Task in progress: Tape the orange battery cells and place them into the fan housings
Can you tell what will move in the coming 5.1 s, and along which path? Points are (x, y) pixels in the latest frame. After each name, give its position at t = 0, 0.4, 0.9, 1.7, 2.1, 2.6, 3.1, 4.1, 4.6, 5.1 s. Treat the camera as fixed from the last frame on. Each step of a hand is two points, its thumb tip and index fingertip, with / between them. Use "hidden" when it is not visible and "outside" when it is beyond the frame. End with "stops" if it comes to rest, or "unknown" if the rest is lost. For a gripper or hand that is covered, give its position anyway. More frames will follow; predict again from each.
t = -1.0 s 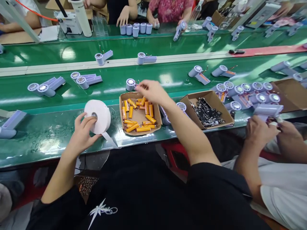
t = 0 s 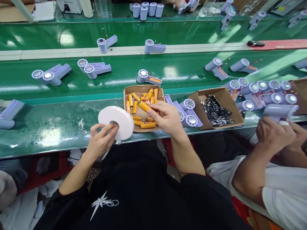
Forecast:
white tape roll: (116, 123) (119, 123) (132, 145) (96, 122) (96, 122) (96, 122) (96, 122) (96, 122) (94, 123) (102, 121)
lavender fan housing: (95, 71) (95, 71) (95, 71) (95, 71) (116, 62) (121, 66) (123, 68) (133, 70) (137, 72) (142, 71)
orange battery cell: (144, 107) (147, 120) (165, 104) (170, 103) (163, 102) (154, 72) (134, 71) (136, 73) (144, 76) (149, 75)
lavender fan housing: (89, 65) (89, 65) (89, 65) (89, 65) (101, 51) (122, 58) stops
left hand: (110, 135)/(119, 128) (110, 134)/(123, 128) (122, 150)/(131, 140) (113, 75)/(112, 71) (114, 77)/(115, 74) (125, 78)/(126, 78) (130, 74)/(130, 76) (130, 78)/(134, 74) (96, 136)/(97, 126) unknown
right hand: (143, 114)/(139, 111) (137, 127)/(135, 121) (159, 104)/(159, 98) (160, 107)/(165, 96) (156, 109)/(163, 99) (150, 85)/(159, 75) (136, 80)/(134, 72) (137, 81)/(134, 79) (139, 79)/(137, 74) (122, 158)/(124, 155)

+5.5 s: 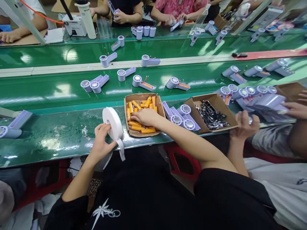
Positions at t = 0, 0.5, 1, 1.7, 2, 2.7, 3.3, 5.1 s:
white tape roll: (113, 124) (119, 124) (124, 124) (101, 128) (100, 125) (100, 125) (100, 125) (103, 118)
lavender fan housing: (125, 73) (125, 73) (125, 73) (125, 73) (125, 73) (136, 86) (141, 86) (164, 83)
orange battery cell: hidden (143, 116) (144, 124) (164, 102) (149, 113) (147, 121) (146, 82) (171, 86)
left hand: (116, 138)/(113, 125) (116, 137)/(122, 129) (113, 136)/(127, 130) (109, 143)/(107, 133) (121, 101)/(120, 93) (131, 92)/(134, 92) (139, 84)/(138, 86) (107, 134)/(104, 124)
right hand: (132, 117)/(134, 117) (141, 123)/(142, 118) (141, 128)/(137, 119) (162, 103)/(164, 95) (147, 116)/(150, 108) (147, 123)/(149, 115) (145, 86)/(143, 80) (132, 127)/(132, 127)

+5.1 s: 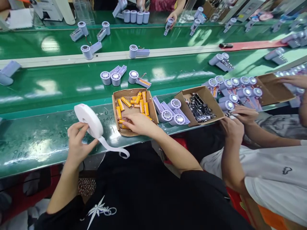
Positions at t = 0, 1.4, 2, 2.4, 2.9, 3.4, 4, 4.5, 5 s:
white tape roll: (89, 121) (116, 130) (115, 129) (113, 129) (123, 153) (85, 133) stops
lavender fan housing: (109, 75) (109, 75) (109, 75) (109, 75) (109, 75) (109, 75) (134, 69) (118, 70) (113, 75)
orange battery cell: (124, 122) (138, 127) (137, 125) (137, 126) (157, 107) (145, 112) (138, 118) (136, 120) (136, 121)
lavender fan housing: (118, 76) (118, 76) (118, 76) (118, 76) (118, 76) (118, 76) (143, 71) (154, 64) (154, 64)
left hand: (95, 137)/(91, 126) (113, 143)/(121, 134) (112, 142)/(120, 133) (111, 142)/(119, 131) (120, 158)/(119, 145) (125, 97)/(125, 88) (129, 77)/(132, 73) (128, 81)/(124, 74) (115, 77)/(109, 78)
right hand: (122, 127)/(122, 126) (137, 125)/(129, 122) (134, 126)/(137, 120) (132, 131)/(133, 117) (153, 110)/(156, 98) (145, 115)/(144, 106) (138, 120)/(135, 111) (135, 123)/(133, 113) (134, 124)/(131, 114)

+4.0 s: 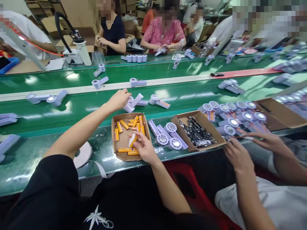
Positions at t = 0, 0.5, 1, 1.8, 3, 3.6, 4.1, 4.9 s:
lavender fan housing: (128, 101) (117, 99) (113, 102) (114, 97) (122, 107) (125, 107) (127, 106) (131, 106)
orange battery cell: (133, 141) (131, 145) (130, 145) (131, 148) (128, 142) (127, 139) (129, 99) (133, 103)
lavender fan housing: (134, 103) (140, 100) stops
left hand: (129, 102)/(131, 99) (128, 105)/(125, 100) (117, 102)/(112, 102) (116, 104)/(115, 100) (120, 110)/(121, 108) (125, 107)/(125, 106) (127, 102)/(127, 102) (132, 102)/(132, 102)
right hand: (133, 143)/(132, 133) (131, 145)/(130, 135) (130, 146)/(128, 136) (129, 147)/(124, 139) (133, 146)/(133, 138) (133, 147)/(133, 138) (135, 103)/(134, 96) (139, 108)/(135, 102)

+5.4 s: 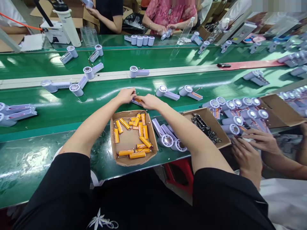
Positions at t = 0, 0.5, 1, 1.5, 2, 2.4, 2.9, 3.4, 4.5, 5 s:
lavender fan housing: (134, 100) (138, 100) (141, 97) (164, 97) stops
orange battery cell: (138, 100) (142, 100) (146, 99) (171, 99) stops
lavender fan housing: (166, 93) (166, 93) (166, 93) (172, 88) (114, 98) (103, 104) (21, 165) outside stops
lavender fan housing: (78, 87) (78, 87) (78, 87) (78, 87) (84, 84) (92, 99) (5, 166) hidden outside outside
lavender fan housing: (54, 86) (54, 86) (54, 86) (54, 86) (54, 86) (54, 86) (54, 86) (54, 86) (54, 86) (89, 89)
lavender fan housing: hidden hidden (8, 122) (8, 122) (8, 122) (8, 122) (8, 122) (36, 119) (10, 167) (10, 167)
lavender fan housing: hidden hidden (6, 112) (6, 112) (6, 112) (6, 112) (6, 112) (37, 111) (35, 125) (35, 125)
left hand: (135, 96)/(134, 95) (138, 94)/(136, 94) (137, 100)/(138, 93) (62, 148)/(68, 141) (97, 96)/(97, 86) (104, 114)/(105, 100) (40, 167)/(32, 159) (51, 124)/(46, 103) (82, 114)/(76, 107) (88, 94)/(85, 88)
right hand: (139, 105)/(135, 99) (141, 100)/(139, 99) (146, 99)/(149, 97) (169, 90)/(171, 90) (121, 96)/(117, 94) (112, 103)/(108, 102) (120, 126)/(119, 125) (120, 123)/(121, 125) (117, 124)/(119, 127) (116, 124)/(118, 127)

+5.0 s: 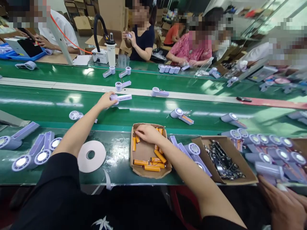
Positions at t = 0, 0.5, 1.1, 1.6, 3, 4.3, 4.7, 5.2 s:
white tape roll: (91, 155) (91, 155) (91, 155) (91, 155) hidden (122, 172) (123, 170) (127, 170)
lavender fan housing: (119, 98) (114, 132) (117, 132) (114, 133) stops
lavender fan housing: (80, 116) (80, 116) (80, 116) (91, 118) (107, 128) stops
orange battery cell: hidden hidden hidden hidden hidden (149, 168) (146, 173) (148, 169)
left hand: (115, 103)/(114, 97) (111, 126)/(109, 124) (115, 140)/(117, 130) (97, 121)/(98, 113) unknown
right hand: (135, 133)/(136, 136) (137, 131)/(137, 135) (137, 131)/(137, 134) (137, 132)/(137, 135) (121, 205)/(127, 196) (146, 171)/(148, 156) (139, 173)/(140, 159) (145, 172)/(144, 157)

